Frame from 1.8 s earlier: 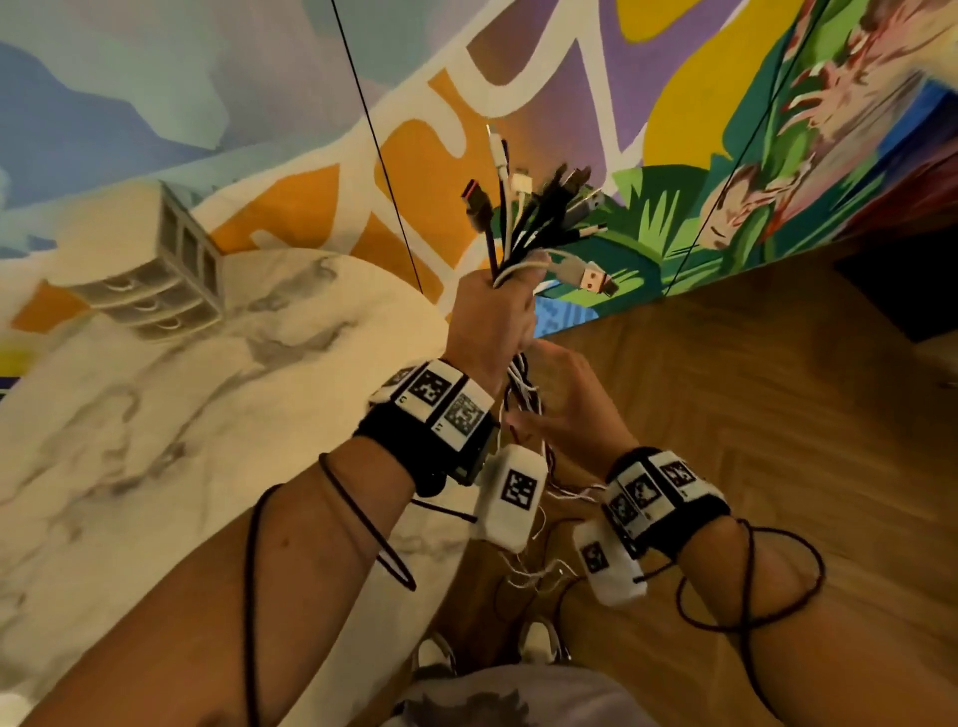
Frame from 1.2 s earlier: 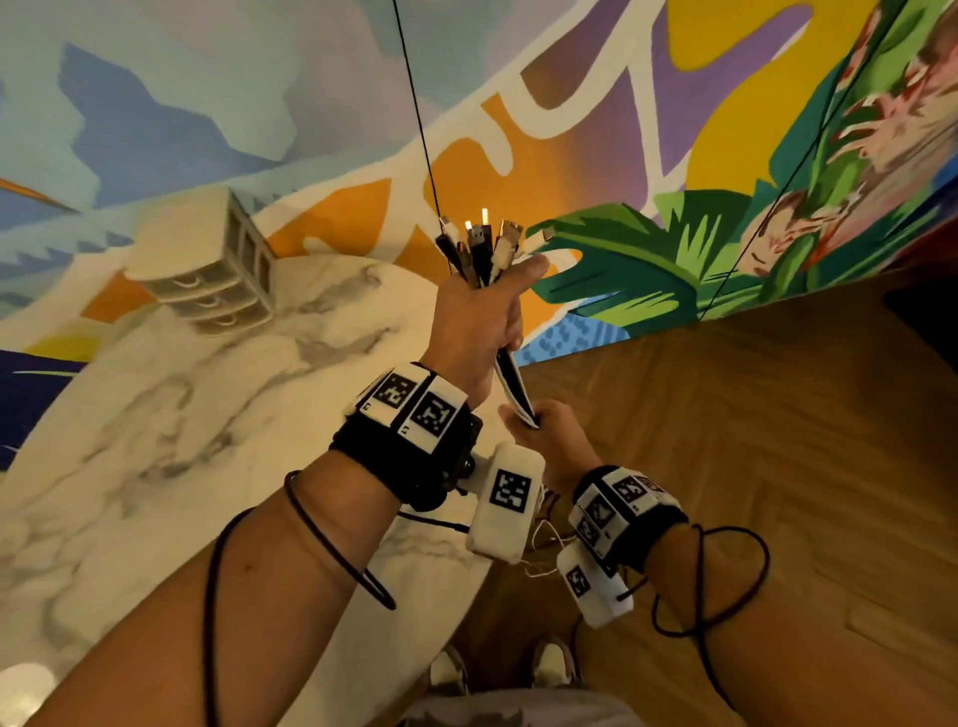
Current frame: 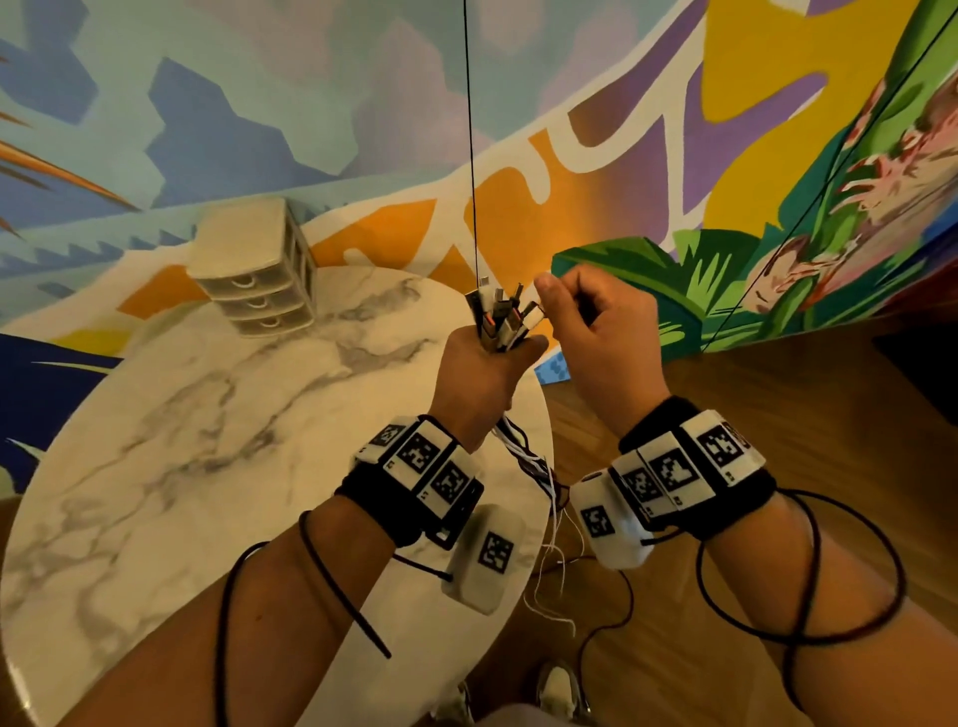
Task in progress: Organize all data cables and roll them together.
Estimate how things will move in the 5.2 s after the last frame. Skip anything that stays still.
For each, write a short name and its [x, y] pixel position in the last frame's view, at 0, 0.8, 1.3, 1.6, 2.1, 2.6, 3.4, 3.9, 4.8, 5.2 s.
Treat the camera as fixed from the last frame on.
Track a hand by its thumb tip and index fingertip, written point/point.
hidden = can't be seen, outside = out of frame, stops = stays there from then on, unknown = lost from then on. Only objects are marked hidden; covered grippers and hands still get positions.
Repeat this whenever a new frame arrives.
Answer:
bundle of black and white data cables: [503, 330] [503, 325] [519, 335] [529, 340] [528, 343] [538, 350] [517, 340] [494, 380] [500, 364] [457, 357]
left hand: [540, 332]/[519, 362] [542, 339]/[529, 350] [550, 347]/[556, 369] [555, 364]/[557, 372] [572, 355]/[565, 325] [571, 362]/[558, 313] [549, 345]/[554, 351] [506, 301]/[492, 308] [476, 234]/[481, 274] [399, 246]/[407, 285]
right hand: [544, 275]/[554, 319] [542, 289]/[565, 327] [527, 297]/[552, 324] [521, 266]/[480, 291] [515, 280]/[478, 295] [503, 283]/[481, 321] [510, 213]/[473, 258] [531, 276]/[499, 283] [474, 374]/[490, 366] [478, 406]/[496, 420]

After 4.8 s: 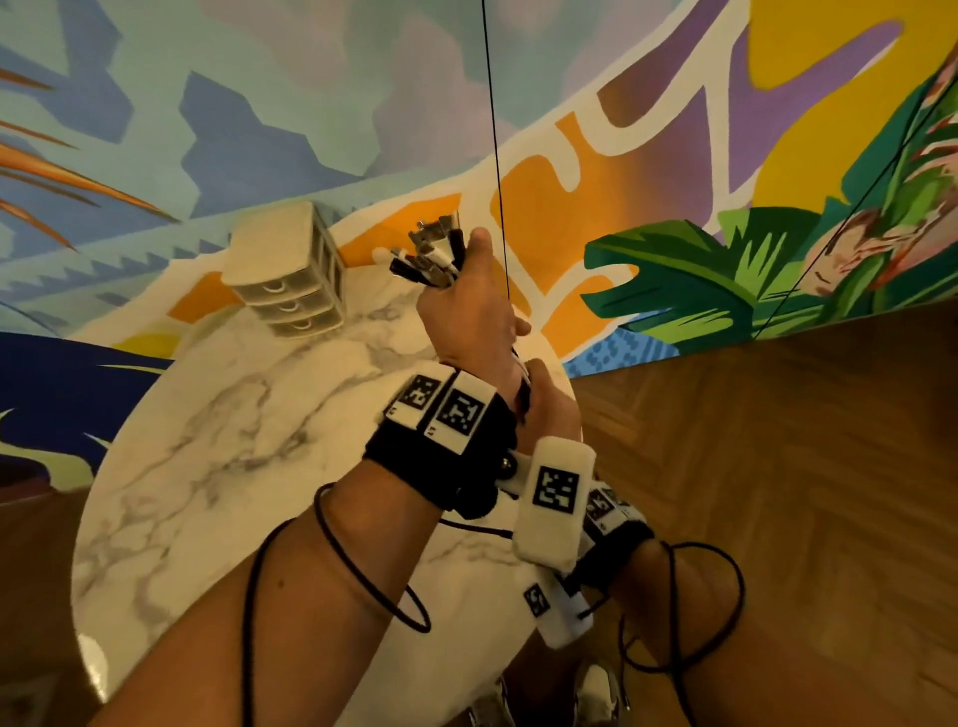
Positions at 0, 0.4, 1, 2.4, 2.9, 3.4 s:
bundle of black and white data cables: [518, 372] [472, 366] [472, 375] [502, 370] [468, 339] [419, 347]
left hand: [488, 237]/[493, 281] [409, 252]/[417, 294] [445, 245]/[414, 304] [504, 344]/[510, 358] [473, 345]/[515, 346] [424, 302]/[412, 335]
right hand: [492, 380]/[511, 371] [495, 416]/[516, 429] [526, 362]/[555, 409] [502, 315]/[496, 410] [461, 390]/[511, 389] [411, 451]/[452, 457]

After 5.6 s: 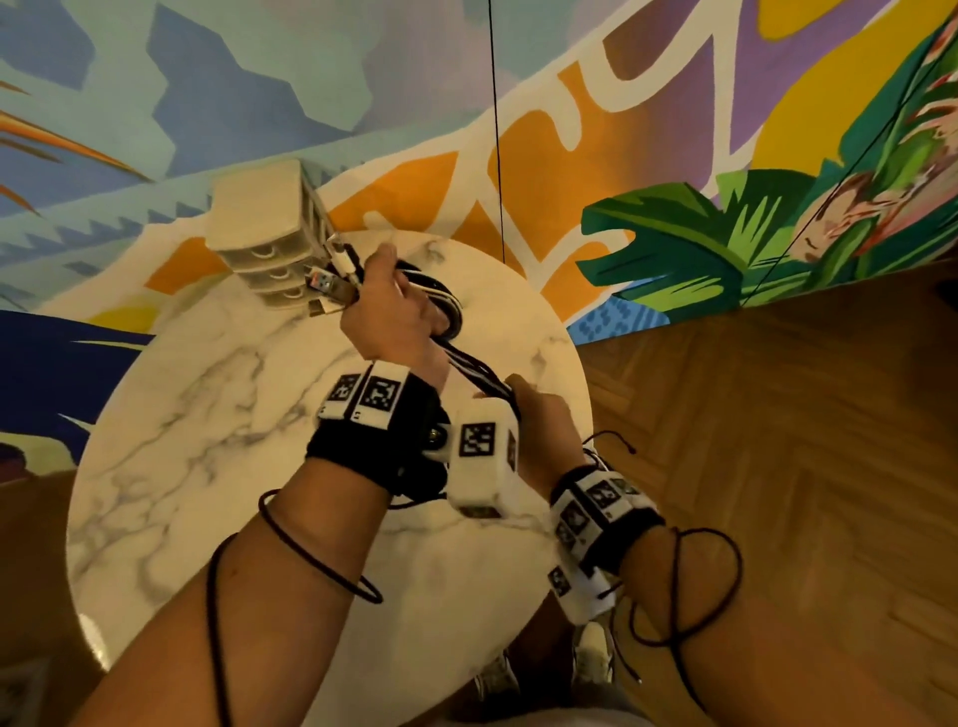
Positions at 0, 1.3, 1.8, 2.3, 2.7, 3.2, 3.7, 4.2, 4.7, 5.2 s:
bundle of black and white data cables: [445, 330] [485, 329] [451, 332] [439, 340] [468, 319] [521, 377] [519, 365] [501, 357] [476, 318] [475, 300]
left hand: [398, 249]/[402, 284] [463, 245]/[451, 301] [418, 250]/[420, 292] [386, 272]/[399, 298] [424, 243]/[428, 292] [548, 419]/[533, 420] [515, 408]/[497, 413] [491, 420]/[474, 412] [468, 389]/[450, 373] [469, 334]/[478, 318]
right hand: [475, 396]/[486, 413] [519, 428]/[539, 455] [531, 408]/[541, 370] [492, 428]/[494, 426] [536, 406]/[578, 440] [534, 415]/[568, 431] [528, 330]/[564, 363] [519, 314]/[557, 349] [490, 296]/[518, 343] [509, 288]/[512, 343]

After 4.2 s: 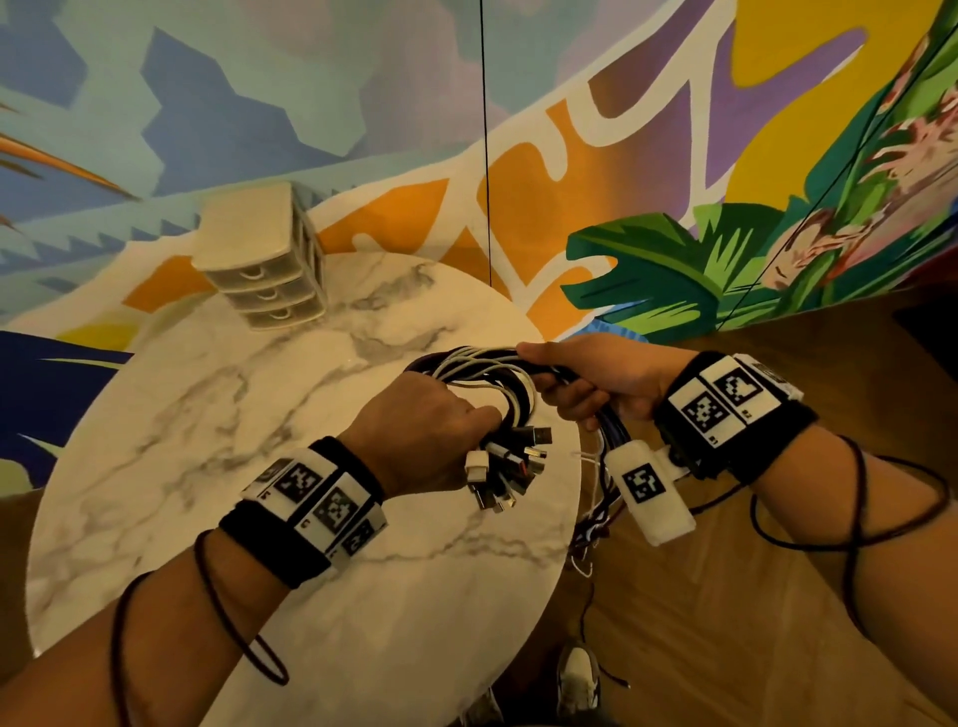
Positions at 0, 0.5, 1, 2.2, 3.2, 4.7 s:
bundle of black and white data cables: [497, 387] [473, 348] [473, 331] [443, 363] [478, 411] [492, 380]
left hand: [486, 450]/[469, 441] [463, 417]/[445, 401] [466, 365]/[474, 348] [449, 319]/[467, 317] [473, 408]/[485, 410] [485, 372]/[509, 372]
right hand: [515, 344]/[552, 380] [488, 327]/[516, 375] [507, 321]/[509, 374] [414, 472]/[452, 494] [536, 446]/[555, 451] [514, 440]/[548, 469]

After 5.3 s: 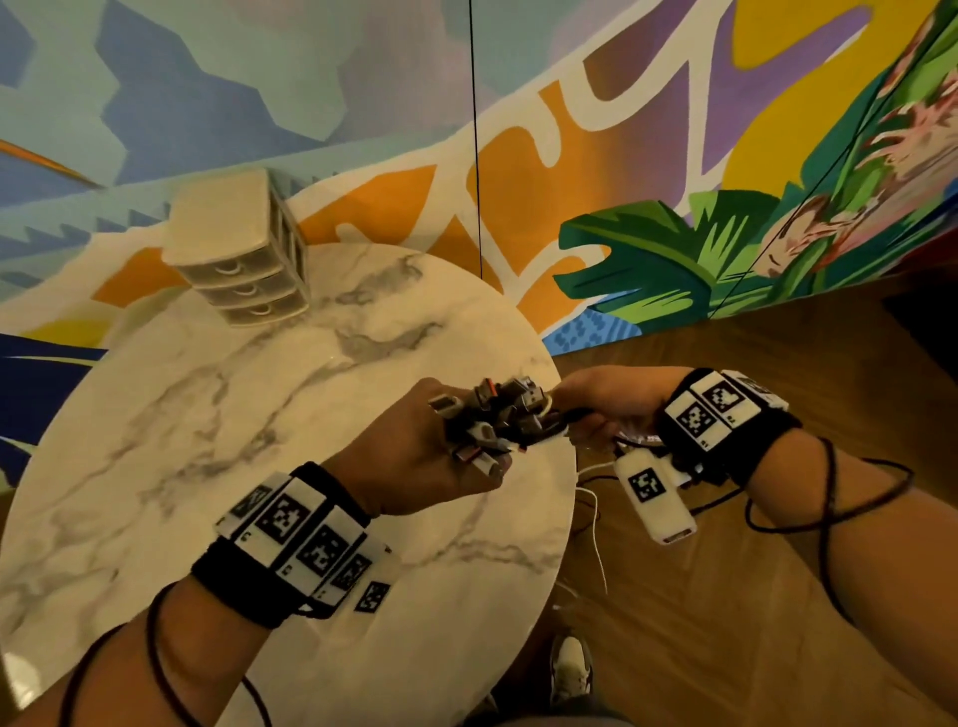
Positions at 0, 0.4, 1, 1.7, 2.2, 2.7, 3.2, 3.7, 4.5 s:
bundle of black and white data cables: [501, 417] [500, 423] [470, 376] [431, 361] [432, 379] [420, 383] [430, 425] [434, 433] [439, 434]
left hand: [521, 467]/[528, 444] [505, 462]/[523, 431] [486, 392]/[477, 385] [451, 356]/[455, 331] [445, 381]/[458, 353] [426, 387]/[427, 394] [417, 427]/[408, 420] [416, 436]/[399, 448] [419, 431]/[411, 433]
right hand: [533, 405]/[551, 424] [521, 391]/[538, 425] [499, 383]/[503, 404] [443, 376]/[445, 379] [436, 417]/[450, 387] [431, 430]/[478, 435] [493, 349]/[441, 386] [479, 341]/[438, 401] [456, 403]/[456, 414]

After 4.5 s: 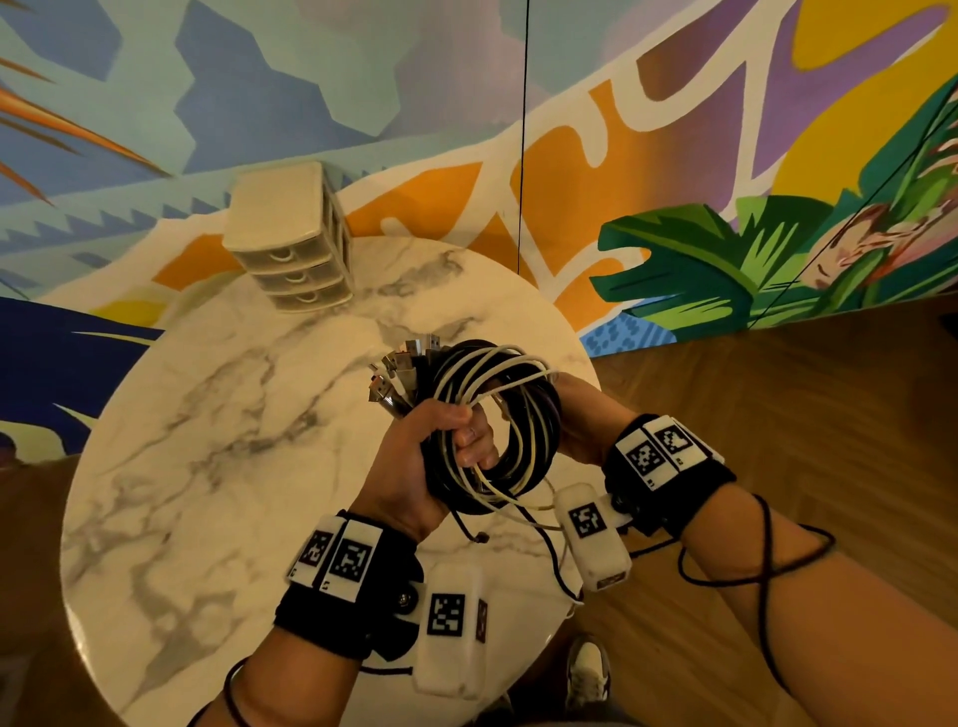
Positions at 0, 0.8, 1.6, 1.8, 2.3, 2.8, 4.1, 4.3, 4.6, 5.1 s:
bundle of black and white data cables: [486, 420] [481, 431] [493, 436] [492, 433] [483, 424] [456, 417] [465, 469] [479, 442] [437, 402] [424, 378]
left hand: [472, 413]/[463, 415] [467, 424]/[449, 445] [482, 433]/[462, 434] [482, 435]/[463, 444] [475, 421]/[468, 426] [447, 405]/[443, 421] [458, 486]/[460, 486] [488, 484]/[502, 471] [447, 435]/[454, 433] [457, 366]/[453, 383]
right hand: [501, 392]/[501, 403] [504, 402]/[472, 415] [504, 401]/[474, 426] [503, 413]/[469, 430] [504, 367]/[470, 395] [466, 409]/[462, 393] [519, 451]/[527, 457] [508, 427]/[543, 416] [485, 372]/[506, 415] [424, 440]/[428, 477]

